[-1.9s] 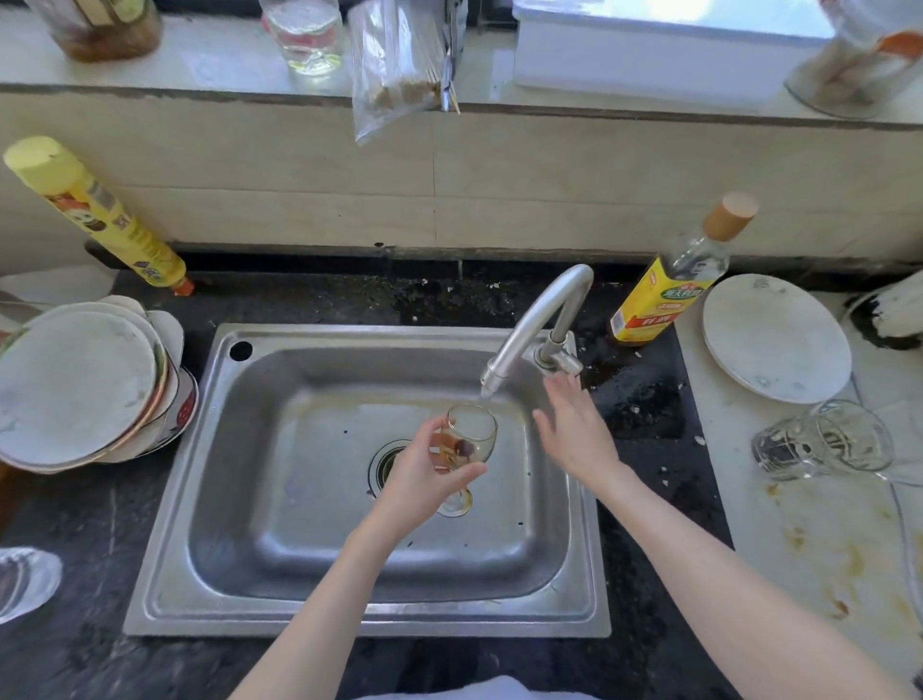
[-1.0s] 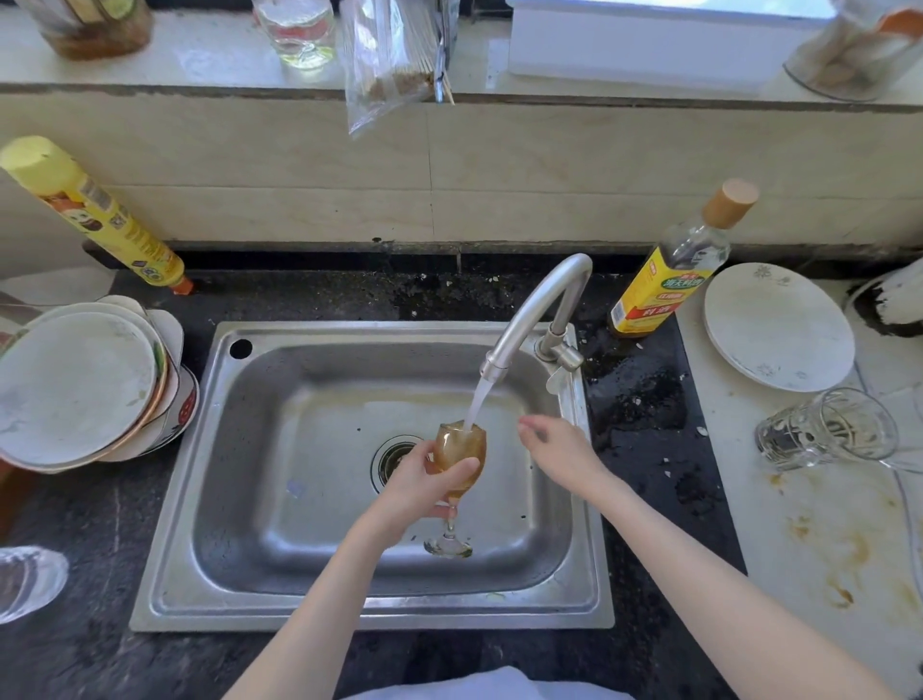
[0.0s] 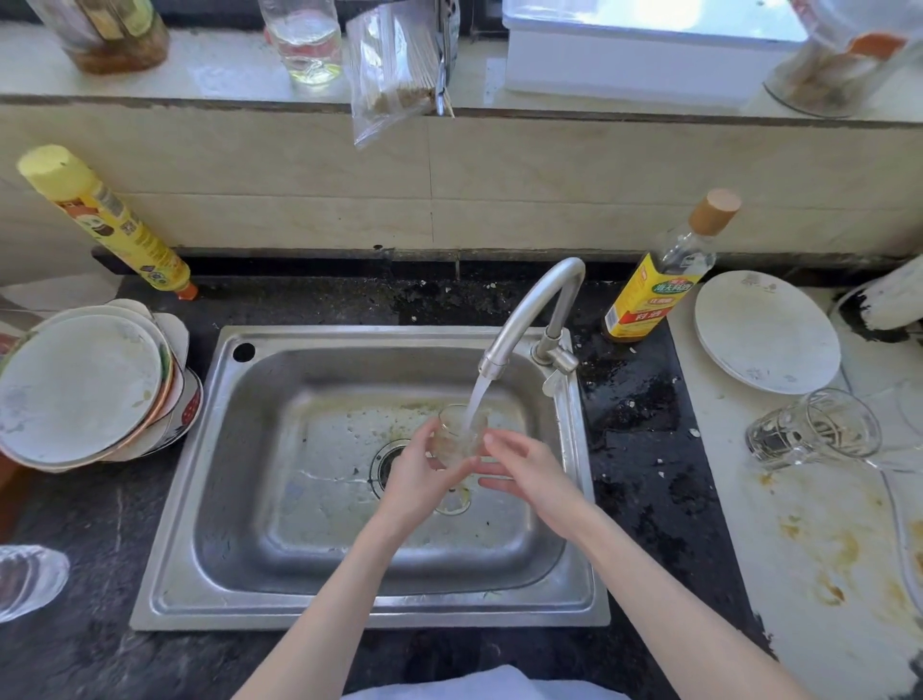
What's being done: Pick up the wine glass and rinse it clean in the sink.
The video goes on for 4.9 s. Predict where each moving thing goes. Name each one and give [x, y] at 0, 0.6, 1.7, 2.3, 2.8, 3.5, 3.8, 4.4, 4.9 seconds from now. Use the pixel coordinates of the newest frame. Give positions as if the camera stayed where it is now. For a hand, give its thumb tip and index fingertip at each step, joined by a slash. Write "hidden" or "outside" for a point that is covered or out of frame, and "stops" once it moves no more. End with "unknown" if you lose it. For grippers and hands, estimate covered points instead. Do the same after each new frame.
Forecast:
clear stemmed wine glass: [457, 442] [460, 438] [469, 467] [463, 442] [468, 435] [478, 432] [475, 429] [483, 435] [491, 419]
left hand: [477, 459]/[448, 420] [479, 462]/[464, 419] [459, 458]/[457, 457] [455, 432]/[443, 419] [455, 407]/[449, 395] [472, 404]/[470, 387] [458, 399]/[468, 390] [461, 424]/[464, 415] [481, 445]/[494, 436]
right hand: [483, 436]/[476, 432] [480, 436]/[477, 430] [485, 428]/[469, 451] [467, 422]/[448, 418] [476, 397]/[437, 416] [504, 391]/[460, 459] [502, 394]/[452, 451] [495, 390]/[467, 451] [505, 373]/[460, 409]

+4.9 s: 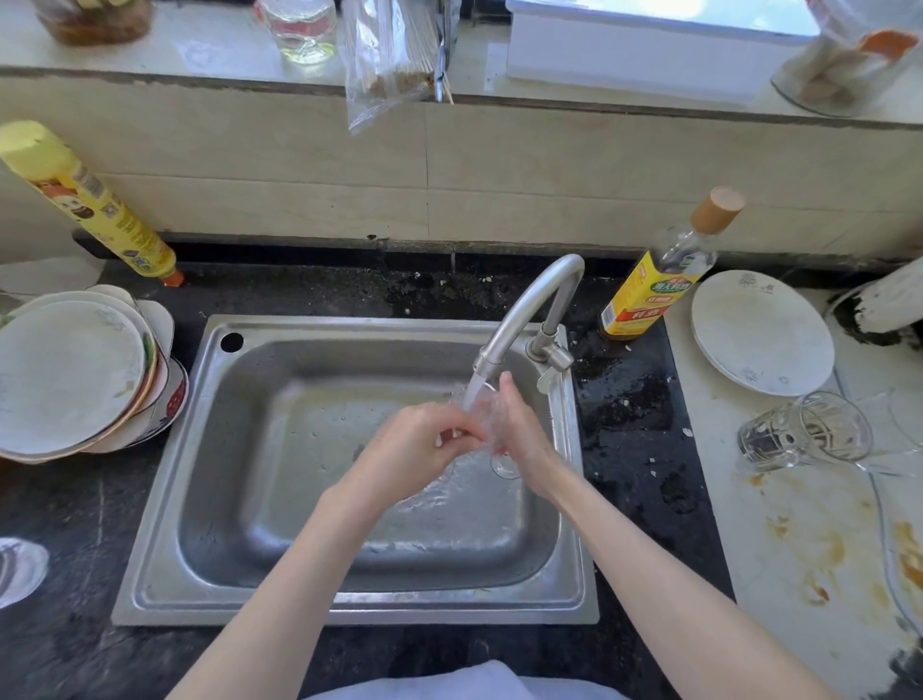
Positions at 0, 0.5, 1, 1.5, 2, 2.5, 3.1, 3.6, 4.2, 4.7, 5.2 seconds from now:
clear stemmed wine glass: [485, 417] [479, 416] [482, 428] [480, 428] [470, 425] [474, 420] [479, 426] [486, 422] [469, 411] [463, 404] [428, 386]
left hand: [475, 443]/[488, 435] [475, 444]/[461, 445] [481, 464]/[482, 461] [477, 462]/[454, 450] [464, 450]/[458, 442] [479, 438]/[470, 437] [464, 463]/[462, 457] [467, 424]/[469, 426] [456, 421]/[461, 421] [455, 384]/[458, 395] [399, 352]/[415, 368]
right hand: [500, 371]/[454, 406] [490, 379]/[459, 401] [489, 367]/[445, 419] [491, 379]/[454, 439] [466, 392]/[447, 404] [453, 386]/[447, 395] [474, 383]/[454, 419] [502, 375]/[454, 421] [493, 370]/[446, 406] [482, 373]/[439, 396] [452, 400]/[443, 422]

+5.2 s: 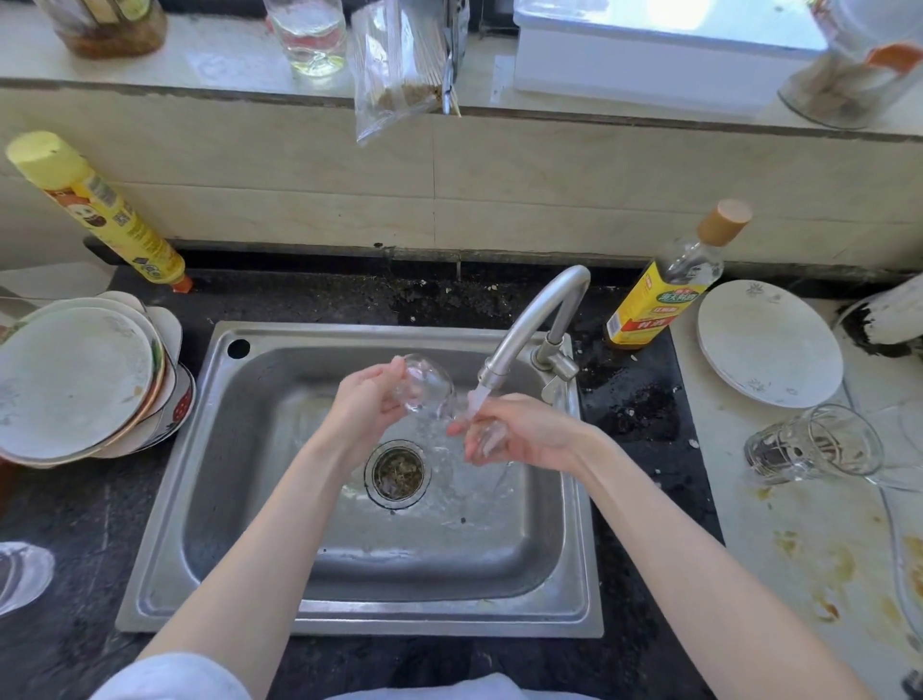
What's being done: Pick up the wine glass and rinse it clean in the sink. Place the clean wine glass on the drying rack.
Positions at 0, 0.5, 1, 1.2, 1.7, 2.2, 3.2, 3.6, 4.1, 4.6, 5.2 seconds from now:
clear stemmed wine glass: [433, 395] [439, 424] [444, 411] [471, 402] [482, 415] [484, 412] [480, 402] [470, 404] [478, 436] [481, 476] outside
metal faucet lever: [554, 385] [554, 385] [554, 385] [554, 385] [554, 385] [554, 385] [565, 366] stops
left hand: [404, 361]/[419, 377] [411, 423]/[414, 441] [422, 379]/[425, 399] [471, 394]/[461, 404] [505, 437]/[487, 372] [511, 433]/[495, 371] [509, 421]/[491, 367] [500, 424]/[477, 380] [491, 471]/[455, 417] [480, 518]/[451, 454] outside/[604, 651]
right hand: [456, 410]/[447, 431] [470, 402]/[450, 414] [503, 442]/[491, 439] [510, 436]/[483, 441] [510, 426]/[477, 434] [527, 408]/[515, 416] [611, 341]/[564, 356] [507, 459]/[480, 478] [510, 421]/[503, 432] [500, 450]/[496, 452] outside

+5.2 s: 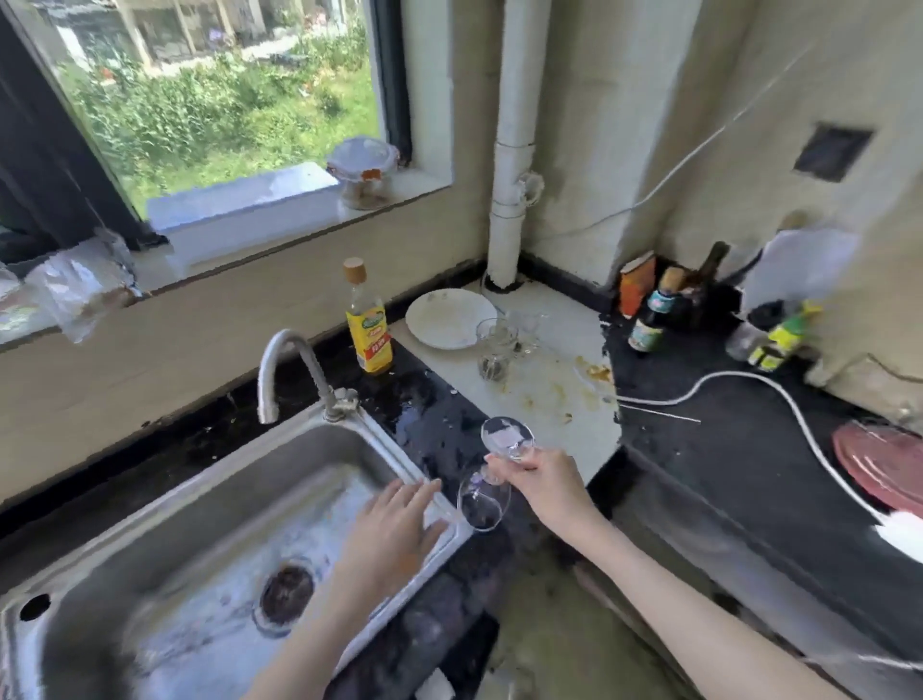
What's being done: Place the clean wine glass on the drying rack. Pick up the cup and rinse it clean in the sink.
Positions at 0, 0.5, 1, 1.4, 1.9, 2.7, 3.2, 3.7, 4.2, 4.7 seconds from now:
clear stemmed wine glass: [490, 483] outside hidden hidden hidden outside outside outside hidden hidden
left hand: [447, 511]/[434, 503] outside outside outside outside outside outside outside outside [697, 546]/[649, 502]
right hand: [490, 463]/[485, 465] outside unknown

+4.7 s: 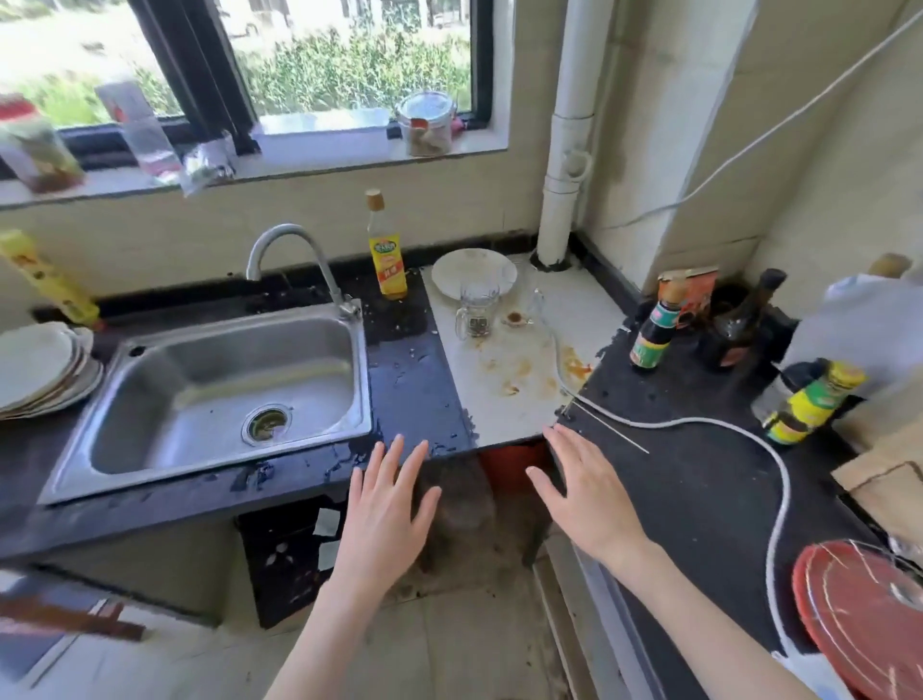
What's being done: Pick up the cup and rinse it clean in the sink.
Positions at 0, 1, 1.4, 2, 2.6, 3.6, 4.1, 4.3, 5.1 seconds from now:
patterned glass mug with handle: [477, 310] [473, 298] [463, 297] [285, 345] [249, 352] [268, 344] [275, 351] [275, 351] [278, 382]
left hand: [434, 479]/[422, 430] [372, 368]/[362, 348] [353, 374]/[342, 361] [272, 378]/[252, 345] [262, 371]/[243, 340] [277, 361]/[261, 334] [282, 367]/[268, 342] [281, 367]/[266, 341] [274, 357]/[282, 395]
right hand: [529, 463]/[541, 419] [453, 303]/[451, 313] [454, 314]/[450, 313] [294, 349]/[297, 368] [264, 356]/[267, 375] [330, 335]/[332, 323] [327, 336]/[332, 324] [302, 338]/[310, 333] [298, 354]/[297, 379]

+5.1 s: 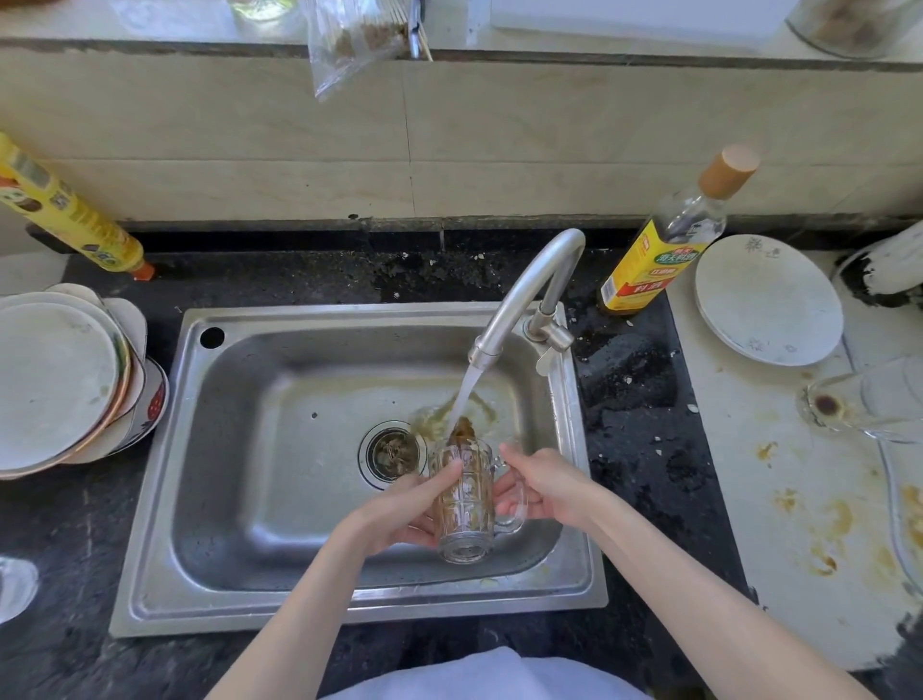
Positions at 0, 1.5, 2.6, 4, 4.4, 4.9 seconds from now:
patterned glass mug with handle: [467, 498] [457, 423] [440, 441] [459, 408] [455, 408] [453, 425]
left hand: [468, 464]/[462, 502] [480, 468]/[443, 395] [460, 441]/[423, 399] [452, 394]/[436, 379] [490, 393]/[453, 390] [456, 377]/[416, 356]
right hand: [497, 444]/[492, 488] [487, 442]/[486, 411] [476, 433]/[465, 439] [503, 378]/[491, 400] [503, 374]/[493, 398] [482, 394]/[467, 405]

